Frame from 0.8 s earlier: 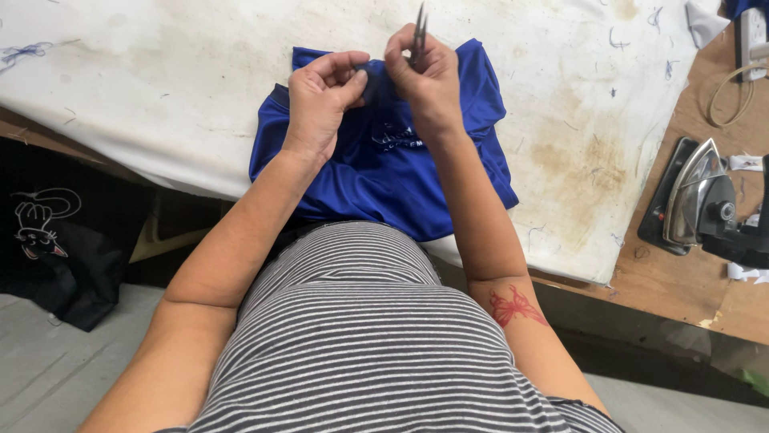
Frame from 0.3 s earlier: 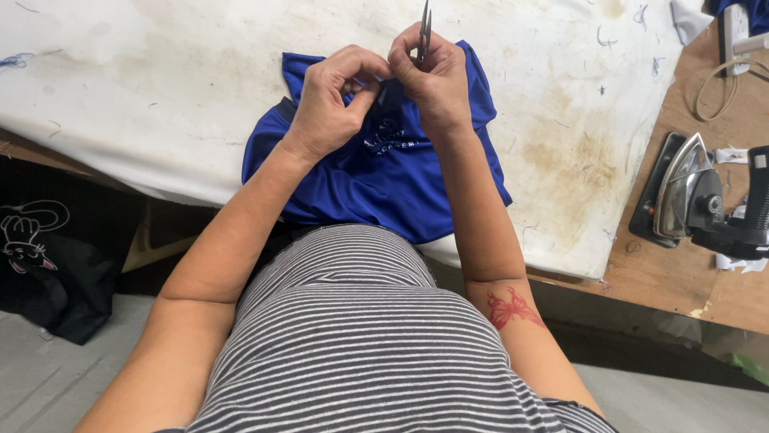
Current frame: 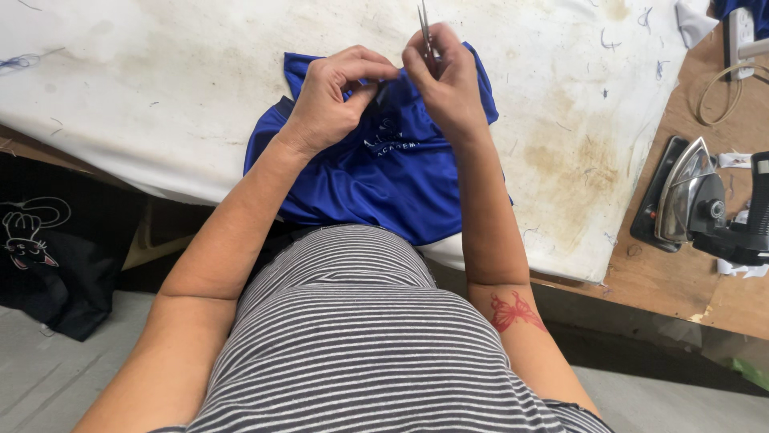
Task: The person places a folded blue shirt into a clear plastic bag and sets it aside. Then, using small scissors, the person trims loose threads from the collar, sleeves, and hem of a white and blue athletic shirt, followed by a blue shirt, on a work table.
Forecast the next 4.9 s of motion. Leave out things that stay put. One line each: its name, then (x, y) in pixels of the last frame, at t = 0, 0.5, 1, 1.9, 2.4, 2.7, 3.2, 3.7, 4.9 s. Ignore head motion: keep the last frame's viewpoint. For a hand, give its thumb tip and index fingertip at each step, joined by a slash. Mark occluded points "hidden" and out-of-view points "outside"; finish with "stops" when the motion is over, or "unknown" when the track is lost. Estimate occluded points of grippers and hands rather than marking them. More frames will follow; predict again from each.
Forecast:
blue athletic shirt: (380, 154) (380, 152) (372, 151) (394, 140) (391, 134) (317, 77) (296, 72) (286, 82) (281, 86)
small metal thread scissors: (427, 36) (410, 90) (460, 84) (413, 115) (423, 124) (471, 166) (518, 109) (465, 69) (480, 117)
right hand: (406, 55)/(414, 56) (402, 90)/(412, 97) (445, 93)/(467, 79) (382, 129)/(389, 136) (423, 123)/(426, 121) (457, 160)/(466, 157) (495, 95)/(487, 96) (441, 74)/(434, 84) (464, 105)/(456, 112)

